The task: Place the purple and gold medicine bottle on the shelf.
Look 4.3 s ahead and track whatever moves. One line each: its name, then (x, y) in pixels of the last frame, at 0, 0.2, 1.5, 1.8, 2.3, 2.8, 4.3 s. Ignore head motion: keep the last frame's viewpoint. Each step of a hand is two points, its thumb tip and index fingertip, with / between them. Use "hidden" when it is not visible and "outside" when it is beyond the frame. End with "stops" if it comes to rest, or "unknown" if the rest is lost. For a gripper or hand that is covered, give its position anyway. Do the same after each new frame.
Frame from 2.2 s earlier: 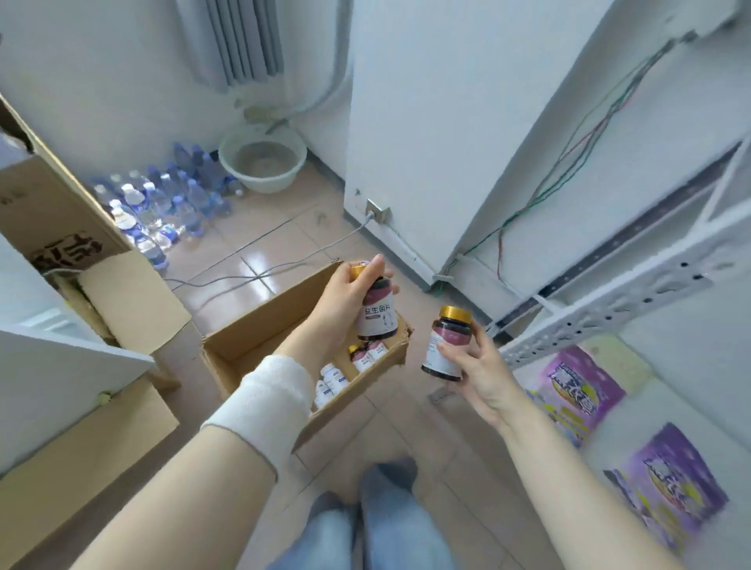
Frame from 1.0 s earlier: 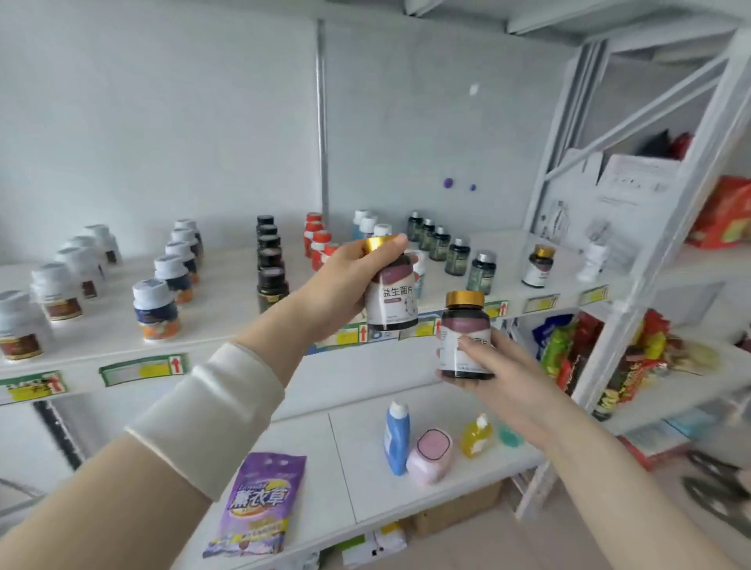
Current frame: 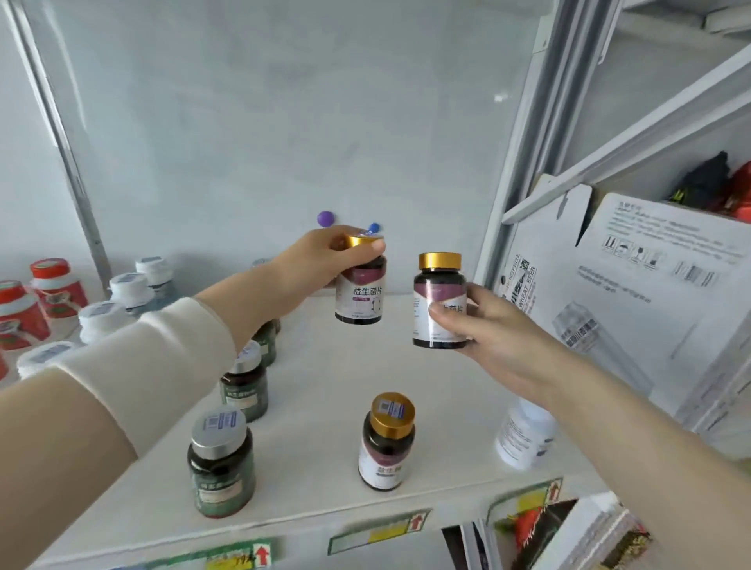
purple and gold medicine bottle: (440, 301) (417, 292) (357, 304) stops
left hand: (382, 242)/(383, 244) (383, 257)/(375, 252) (365, 274)/(352, 264) (346, 261)/(331, 239) (187, 320)/(190, 265) unknown
right hand: (427, 310)/(420, 289) (404, 304)/(404, 278) (347, 316)/(357, 288) (369, 313)/(382, 271) (295, 340)/(300, 279) unknown

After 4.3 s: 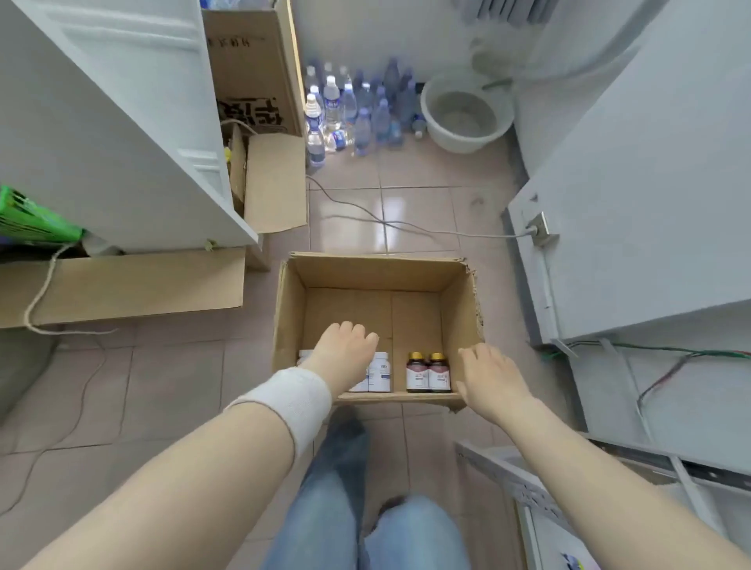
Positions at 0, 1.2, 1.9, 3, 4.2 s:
purple and gold medicine bottle: (417, 371) (402, 359) (387, 302) hidden hidden
left hand: (359, 354)/(363, 341) (409, 347)/(401, 339) (397, 271)/(394, 271) unknown
right hand: (458, 376)/(461, 348) (420, 377)/(434, 363) (431, 367)/(459, 359) unknown

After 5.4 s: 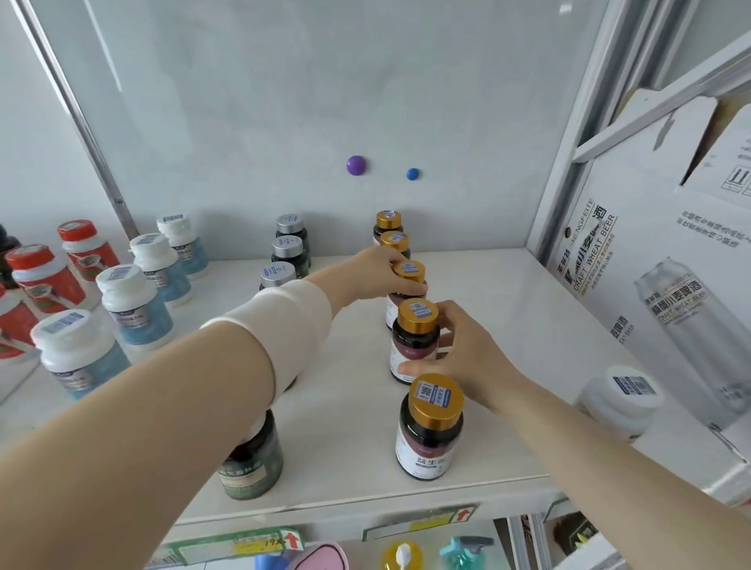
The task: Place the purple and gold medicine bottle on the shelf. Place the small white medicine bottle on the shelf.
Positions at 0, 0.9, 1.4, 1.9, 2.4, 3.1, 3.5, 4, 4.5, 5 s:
left hand: (428, 287)/(412, 277) (321, 271)/(320, 229) unknown
right hand: (393, 363)/(411, 310) (406, 342)/(420, 272) outside unknown

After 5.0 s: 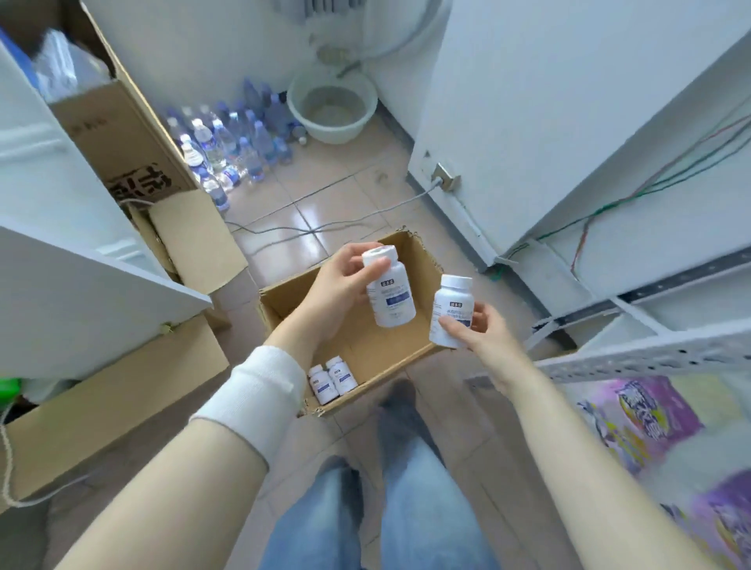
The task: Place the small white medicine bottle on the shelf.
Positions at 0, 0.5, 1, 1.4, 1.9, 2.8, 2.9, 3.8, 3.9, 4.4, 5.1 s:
small white medicine bottle: (388, 287) outside hidden hidden hidden hidden hidden hidden hidden hidden hidden
small white medicine bottle: (452, 311) outside hidden hidden hidden hidden hidden hidden hidden hidden hidden
left hand: (388, 259)/(387, 250) outside unknown
right hand: (437, 319)/(452, 302) outside unknown

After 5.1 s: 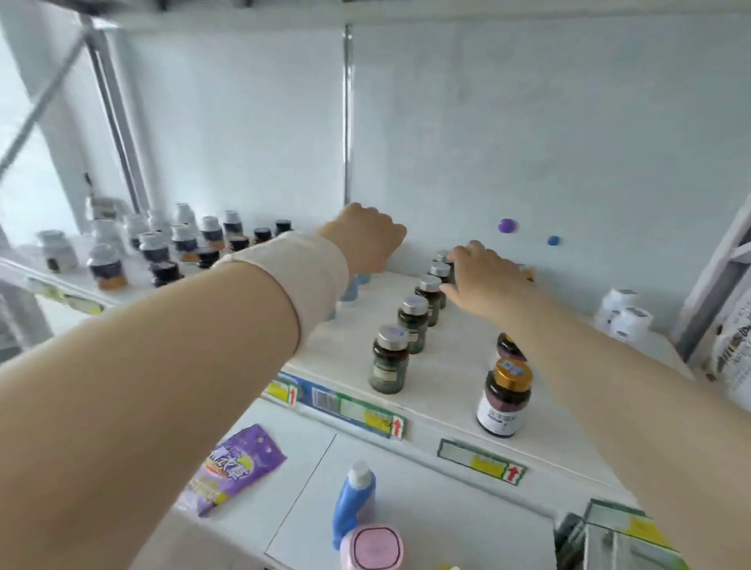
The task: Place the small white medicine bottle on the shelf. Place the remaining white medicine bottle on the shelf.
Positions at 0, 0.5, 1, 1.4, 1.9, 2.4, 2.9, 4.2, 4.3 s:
left hand: (381, 248)/(389, 235) outside outside outside outside outside outside outside outside
right hand: (441, 278)/(452, 254) outside/(23, 270) outside outside outside outside outside outside outside

